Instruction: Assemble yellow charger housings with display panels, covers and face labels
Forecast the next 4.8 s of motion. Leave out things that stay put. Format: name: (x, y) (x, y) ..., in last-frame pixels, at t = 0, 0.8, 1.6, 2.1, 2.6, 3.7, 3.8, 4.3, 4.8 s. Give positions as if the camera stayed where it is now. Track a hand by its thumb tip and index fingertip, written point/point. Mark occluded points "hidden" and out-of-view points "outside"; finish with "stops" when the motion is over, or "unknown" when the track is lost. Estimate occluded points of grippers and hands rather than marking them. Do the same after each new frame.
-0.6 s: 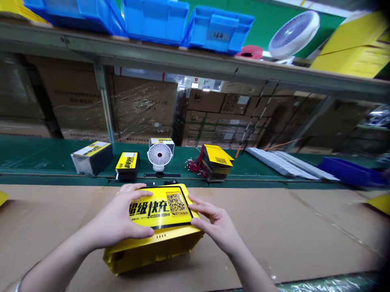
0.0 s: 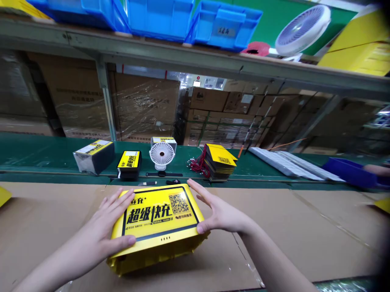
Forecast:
yellow plastic charger housing: (158, 234) (153, 222) (155, 215) (155, 220) (155, 219) (365, 209) stops
yellow face label with black lettering: (160, 212) (153, 203) (155, 197) (156, 195) (154, 190) hidden hidden hidden hidden
yellow QR display panel with wire: (221, 154) (221, 154) (221, 154) (221, 154) (221, 154) (221, 154) (221, 154) (209, 160) (157, 220)
left hand: (133, 234)/(135, 194) (138, 213)/(139, 184) (138, 213)/(136, 179) (144, 205)/(145, 179) (115, 242)/(106, 222) (170, 231)/(172, 223) (169, 232)/(173, 224) (171, 233)/(174, 223) (145, 206)/(166, 212)
right hand: (199, 234)/(191, 183) (169, 208)/(172, 181) (179, 187)/(175, 177) (179, 205)/(177, 182) (190, 231)/(184, 223) (258, 215)/(267, 206) (230, 190)/(237, 178) (218, 172)/(210, 162) (160, 228)/(161, 210)

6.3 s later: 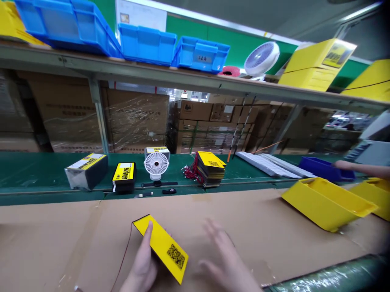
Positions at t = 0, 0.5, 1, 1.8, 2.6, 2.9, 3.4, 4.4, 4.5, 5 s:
yellow QR display panel with wire: (161, 247) (179, 233) (202, 211) (172, 197) (165, 205) (163, 215) (160, 218) (166, 218) (167, 217) (165, 204)
yellow plastic charger housing: hidden hidden outside (169, 258) (175, 265) (180, 261) (178, 261) (181, 262) (180, 261) (168, 242)
right hand: (210, 252)/(207, 225) (190, 244)/(183, 233) (207, 220)/(211, 214) (187, 194)/(188, 188) (182, 203)/(180, 180) (172, 214)/(159, 198) (162, 210)/(162, 202) (182, 212)/(180, 214) (185, 209)/(182, 207) (197, 214)/(194, 214)

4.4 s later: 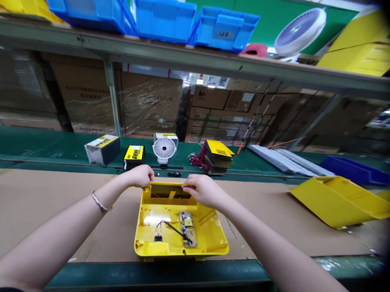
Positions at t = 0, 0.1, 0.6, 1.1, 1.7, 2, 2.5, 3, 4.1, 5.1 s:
yellow QR display panel with wire: (171, 191) (171, 191) (170, 178) (169, 189) (169, 192) (169, 192) (171, 192) (168, 199) (173, 187) (173, 187)
yellow plastic charger housing: (180, 223) (179, 223) (171, 205) (170, 204) (169, 205) (170, 205) (170, 204) (170, 210) (173, 203) (173, 203)
yellow face label with black lettering: (135, 152) (135, 152) (135, 152) (135, 152) (135, 152) (135, 152) (126, 156) (158, 165) (166, 227) (134, 185)
white 3M backing paper: hidden hidden hidden hidden hidden hidden hidden (157, 163) (165, 225) hidden
left hand: (154, 185)/(151, 185) (155, 185)/(151, 185) (137, 187)/(147, 184) (156, 171)/(155, 172) (152, 174)/(152, 176) (147, 157)/(147, 158) (122, 161)/(122, 162) (121, 157)/(121, 152) (160, 202)/(184, 206) (116, 162)/(145, 156)
right hand: (185, 187)/(183, 189) (187, 185)/(185, 183) (198, 189)/(195, 189) (186, 178)/(185, 170) (185, 180)/(183, 175) (185, 176)/(183, 175) (182, 179)/(182, 176) (191, 175)/(190, 173) (181, 194)/(177, 190) unknown

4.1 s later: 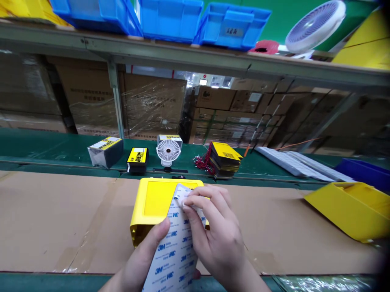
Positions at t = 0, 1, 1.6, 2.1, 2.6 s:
yellow face label with black lettering: (174, 243) (137, 191) (132, 181) (151, 195) (192, 199)
left hand: (167, 217)/(194, 219) (118, 169)/(150, 162) (106, 160)/(148, 154) (117, 164)/(163, 153) (170, 223)/(178, 174)

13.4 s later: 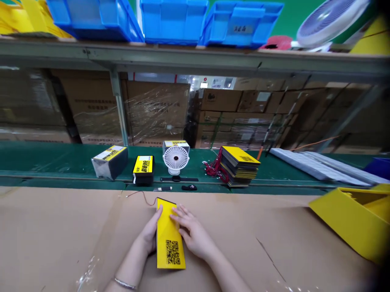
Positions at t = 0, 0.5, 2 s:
yellow QR display panel with wire: (170, 234) (158, 221) (159, 225)
left hand: (163, 207)/(177, 212) (151, 200)/(164, 203) (158, 207)/(162, 208)
right hand: (183, 228)/(172, 215) (228, 200)/(227, 197) (225, 249)/(226, 222)

